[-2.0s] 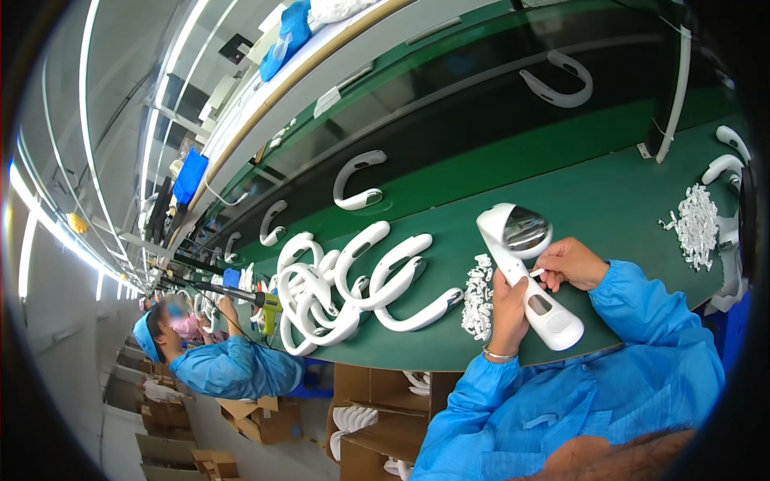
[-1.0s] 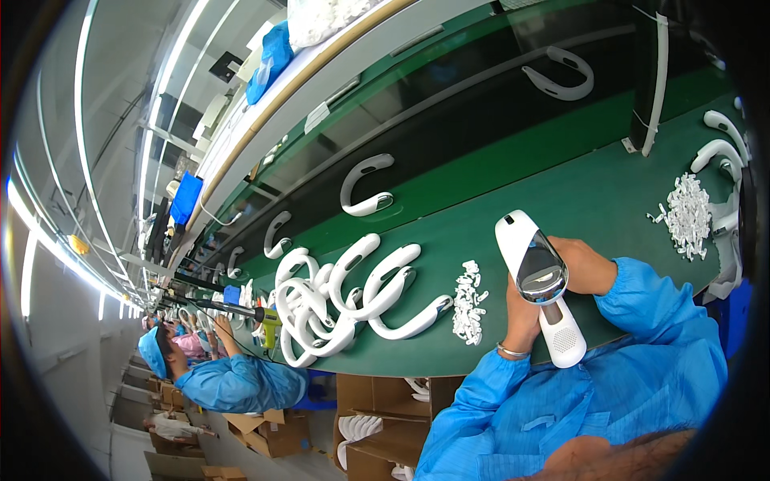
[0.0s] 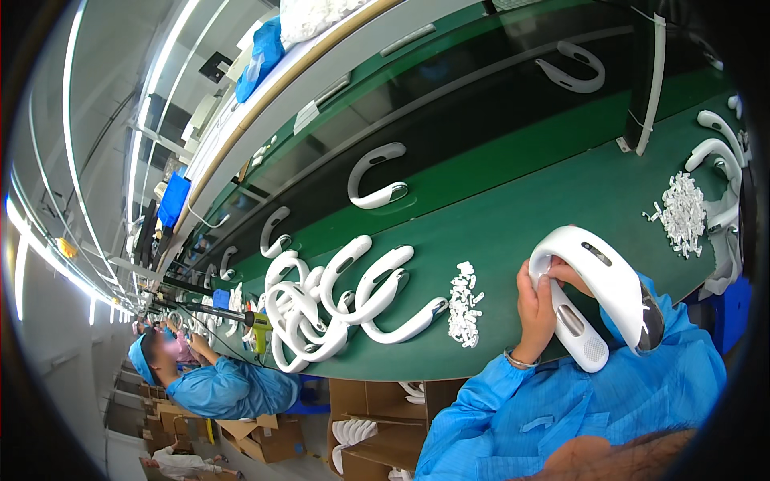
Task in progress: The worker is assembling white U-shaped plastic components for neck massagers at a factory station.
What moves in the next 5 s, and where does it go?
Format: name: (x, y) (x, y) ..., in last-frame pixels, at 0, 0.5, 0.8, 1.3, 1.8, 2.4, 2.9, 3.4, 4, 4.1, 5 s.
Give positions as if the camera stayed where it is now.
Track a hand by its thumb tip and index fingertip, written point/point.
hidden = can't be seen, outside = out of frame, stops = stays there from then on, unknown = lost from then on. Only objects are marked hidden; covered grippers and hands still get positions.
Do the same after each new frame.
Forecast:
white U-shaped neck massager: (575, 267) (579, 291) (544, 199) (575, 85) (635, 71) stops
white U-shaped neck massager: (367, 179) (367, 179) (367, 179) (401, 168) (442, 152) (631, 247) (646, 290) (659, 300) (645, 302) (641, 302) (612, 302)
small white plastic cap: hidden hidden hidden hidden (644, 222) (585, 239) (578, 254) hidden hidden hidden hidden
left hand: (546, 281)/(535, 259) (550, 282)/(543, 260) (537, 211)/(541, 204) (387, 176)/(369, 176) (426, 174)/(424, 177) (577, 252)/(570, 233) (582, 265)/(575, 250) (584, 274)/(574, 249) (575, 275)/(569, 254) (574, 277)/(568, 254) (565, 268)/(576, 255)
right hand: (560, 271)/(552, 244) (557, 278)/(548, 250) (544, 220)/(536, 221) (571, 121)/(577, 128) (648, 234)/(651, 224) (595, 243)/(592, 238) (588, 260)/(590, 235) (596, 274)/(591, 252) (594, 279)/(583, 254) (589, 281)/(581, 257) (582, 271)/(581, 259)

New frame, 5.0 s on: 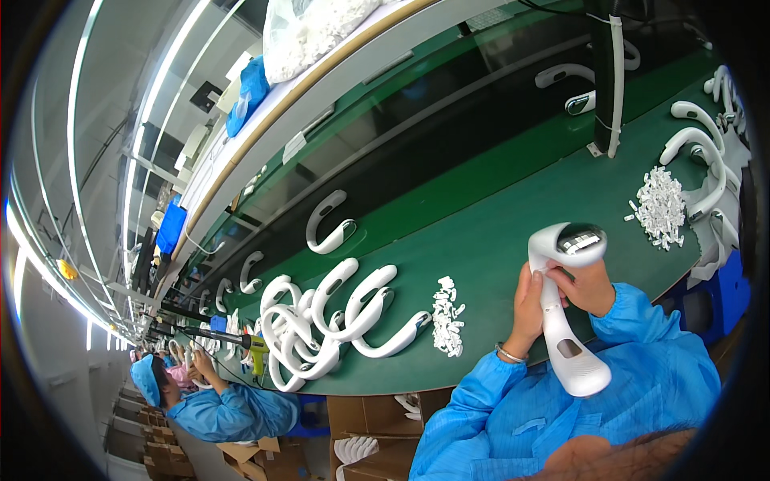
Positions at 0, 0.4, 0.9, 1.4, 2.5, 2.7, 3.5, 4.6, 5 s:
white U-shaped neck massager: (551, 295) (547, 295) (535, 291) (420, 325) (464, 295) (495, 284) (556, 287) (535, 101) (554, 101)
white U-shaped neck massager: (322, 225) (322, 225) (322, 225) (322, 225) (322, 225) (322, 225) (322, 225) (414, 182) (413, 173)
left hand: (538, 275)/(549, 261) (538, 274)/(555, 273) (527, 276)/(542, 268) (458, 331)/(469, 325) (490, 293)/(487, 277) (504, 284)/(501, 270) (531, 293)/(519, 271) (400, 198)/(399, 204) (416, 203)/(425, 202)
right hand: (554, 276)/(552, 264) (555, 269)/(553, 255) (541, 266)/(532, 252) (461, 283)/(450, 274) (498, 270)/(493, 274) (509, 278)/(503, 272) (540, 286)/(531, 274) (555, 113)/(568, 107) (477, 293)/(464, 282)

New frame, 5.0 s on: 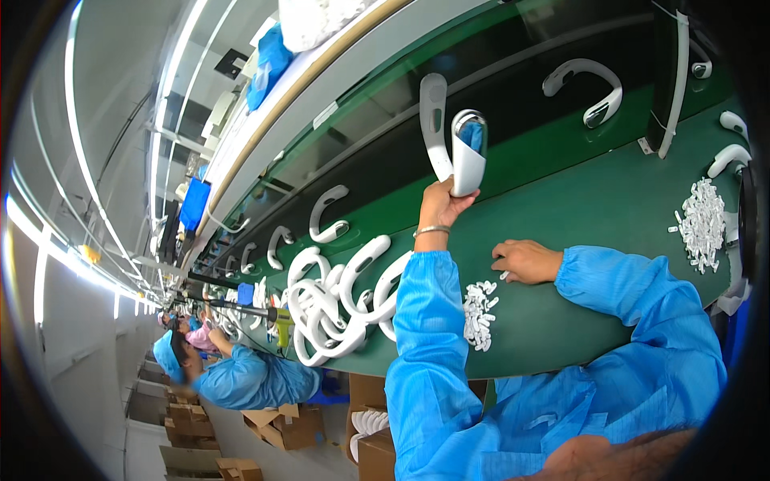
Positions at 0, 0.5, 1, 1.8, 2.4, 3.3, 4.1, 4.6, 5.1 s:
white U-shaped neck massager: (451, 150) (473, 290) (548, 318) (558, 321) (591, 327) (641, 308) (613, 242) (640, 264) (628, 293)
small white plastic cap: (504, 275) (531, 277) (557, 289) hidden hidden hidden hidden hidden hidden
small white plastic cap: hidden hidden hidden hidden hidden hidden (666, 228) (619, 249) hidden
left hand: (454, 182)/(463, 181) (488, 285)/(495, 274) (555, 299)/(551, 283) (566, 303)/(552, 277) (571, 302)/(567, 278) (598, 312)/(587, 282) (597, 278)/(596, 267) (613, 278)/(610, 254) (603, 273)/(599, 254)
right hand: (510, 284)/(498, 271) (536, 278)/(533, 273) (566, 285)/(552, 287) (573, 288)/(573, 285) (579, 297)/(574, 283) (582, 289)/(576, 280) (671, 220)/(674, 218) (626, 261)/(620, 252) (612, 274)/(610, 265)

